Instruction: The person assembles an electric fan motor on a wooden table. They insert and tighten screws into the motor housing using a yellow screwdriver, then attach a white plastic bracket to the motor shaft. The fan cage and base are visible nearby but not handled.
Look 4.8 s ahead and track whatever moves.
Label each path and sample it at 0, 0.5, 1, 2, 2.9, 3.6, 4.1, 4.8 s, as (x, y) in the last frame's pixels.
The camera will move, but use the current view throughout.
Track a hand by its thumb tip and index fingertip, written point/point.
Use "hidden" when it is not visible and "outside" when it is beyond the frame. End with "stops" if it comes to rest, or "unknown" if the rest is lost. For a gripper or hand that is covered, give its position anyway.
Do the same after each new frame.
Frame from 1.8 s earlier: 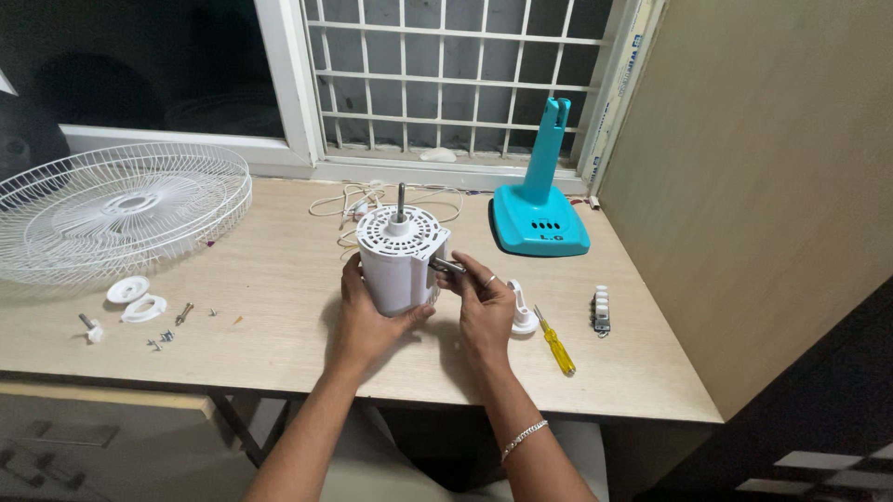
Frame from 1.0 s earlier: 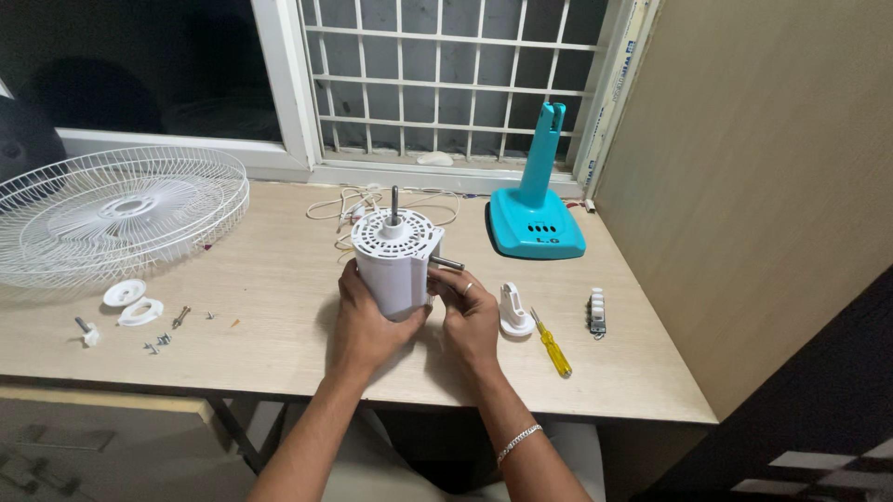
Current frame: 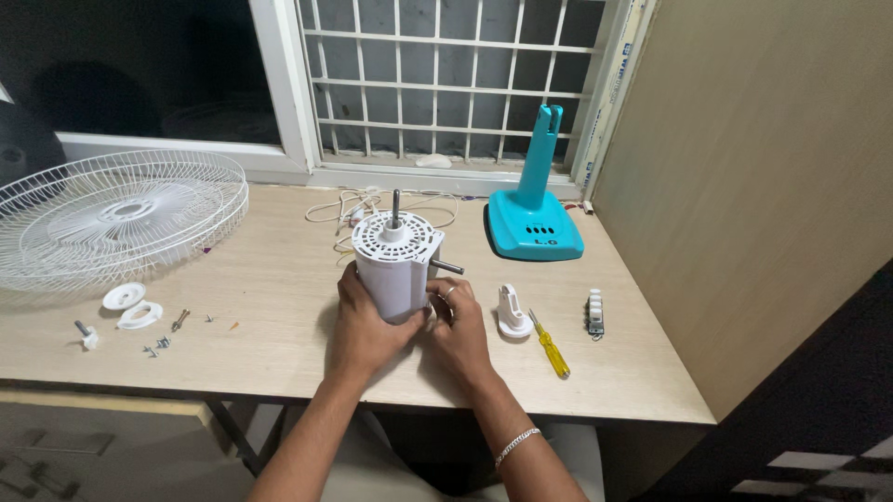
white plastic bracket: (512, 315) (512, 315) (501, 307) (474, 282) (477, 282) (475, 276) (458, 274) (455, 274)
right hand: (437, 310)/(425, 287) (455, 302)/(443, 281) (499, 313)/(517, 284) (483, 277)/(486, 270) (478, 292)/(486, 266) (470, 277)/(488, 248) (467, 291)/(483, 248) (462, 295)/(474, 258)

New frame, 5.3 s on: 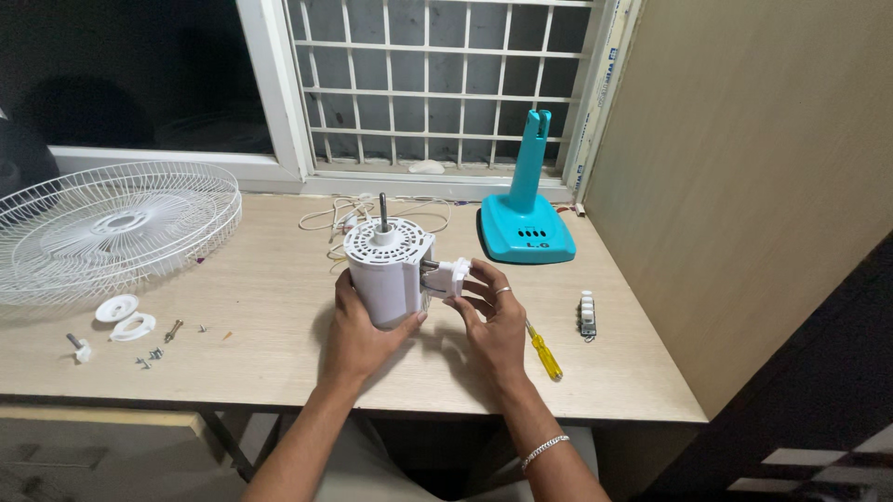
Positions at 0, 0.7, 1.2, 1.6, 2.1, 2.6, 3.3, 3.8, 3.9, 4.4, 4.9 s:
white plastic bracket: (448, 279) (445, 282) (447, 281) (446, 281) (455, 285) (462, 289) (478, 294) (494, 298) (489, 294) (473, 290) (475, 278)
right hand: (454, 299)/(471, 263) (448, 303)/(471, 266) (455, 302)/(470, 259) (455, 302)/(464, 267) (456, 306)/(476, 270) (468, 313)/(480, 271) (475, 300)/(485, 274) (473, 305)/(490, 269) (470, 299)/(492, 258) (459, 305)/(479, 242) (457, 292)/(490, 244)

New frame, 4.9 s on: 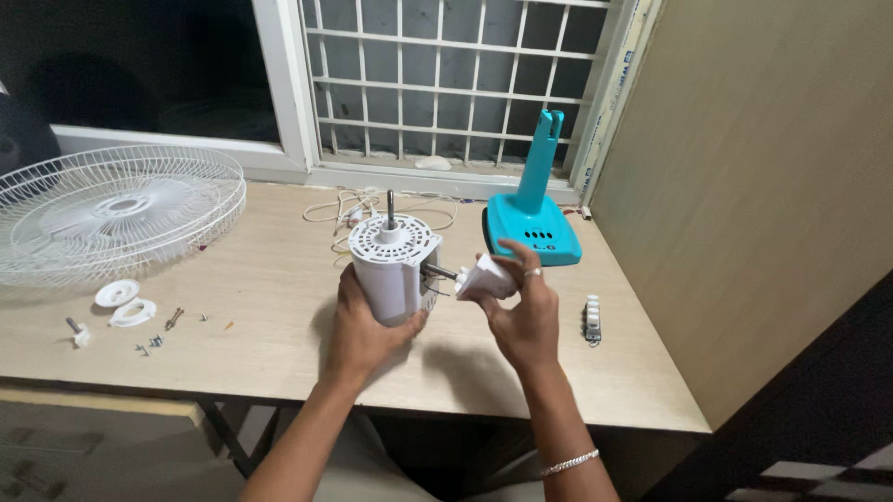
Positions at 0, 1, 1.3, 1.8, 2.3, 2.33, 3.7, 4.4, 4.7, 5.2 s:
white fan motor: (392, 268) (402, 270) (403, 272) (403, 273) (406, 273) (406, 273) (413, 271) (558, 247) (597, 245) (613, 248)
white plastic bracket: (484, 279) (452, 298) (456, 298) (456, 292) (461, 295) (462, 295) (467, 301) (587, 282) (620, 281) (636, 284)
left hand: (427, 315)/(358, 259) (430, 319)/(360, 262) (435, 322)/(363, 264) (436, 324)/(365, 264) (433, 322)/(361, 265) (433, 322)/(360, 265) (434, 320)/(378, 264) (562, 290)/(525, 243) (593, 287)/(567, 240) (598, 286)/(575, 240)
right hand: (465, 292)/(502, 245) (476, 325)/(483, 272) (485, 319)/(488, 279) (469, 307)/(481, 282) (458, 309)/(487, 279) (459, 308)/(487, 278) (436, 329)/(482, 274) (565, 315)/(582, 273) (596, 307)/(626, 273) (614, 303)/(652, 275)

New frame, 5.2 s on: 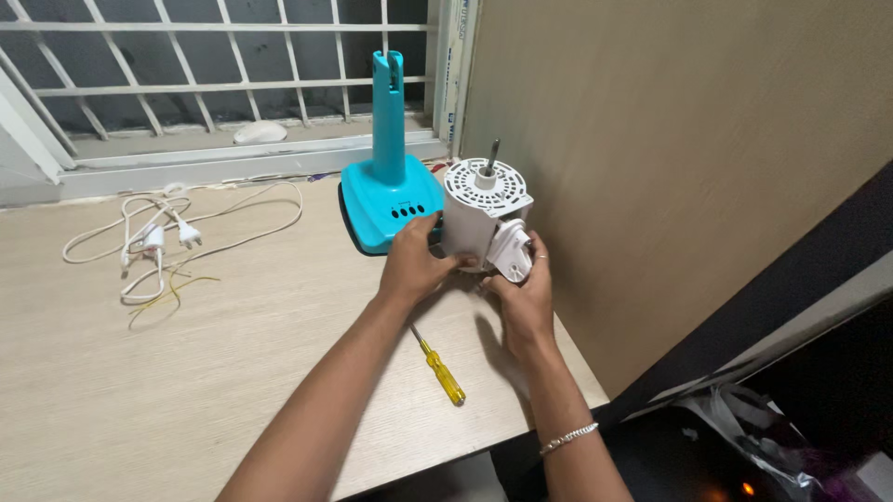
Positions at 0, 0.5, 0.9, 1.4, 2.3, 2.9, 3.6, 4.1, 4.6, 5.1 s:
teal fan base: (391, 191) (385, 191) (358, 221) (319, 293) (281, 267) (69, 285) (162, 298) (152, 296) (185, 310) (214, 312)
black base plate: hidden hidden hidden hidden hidden hidden hidden (279, 363) (342, 311) (360, 288)
yellow screwdriver: (440, 370) (440, 370) (440, 370) (440, 370) (440, 370) (440, 370) (440, 370) (440, 370) (431, 360) (422, 351)
left hand: (472, 261)/(437, 209) (423, 262)/(400, 219) (382, 295)/(361, 254) (296, 358)/(274, 320) (256, 347)/(221, 301) (223, 368)/(78, 319) (89, 360)/(84, 357) (78, 352)/(55, 336) (119, 343)/(119, 345) (148, 346)/(145, 330)
right hand: (492, 281)/(527, 234) (511, 286)/(559, 242) (445, 296)/(459, 264) (361, 297)/(414, 298) (323, 315)/(368, 269) (165, 406)/(173, 329) (201, 384)/(210, 344) (304, 368)/(300, 336) (360, 341)/(364, 315) (392, 345)/(404, 335)

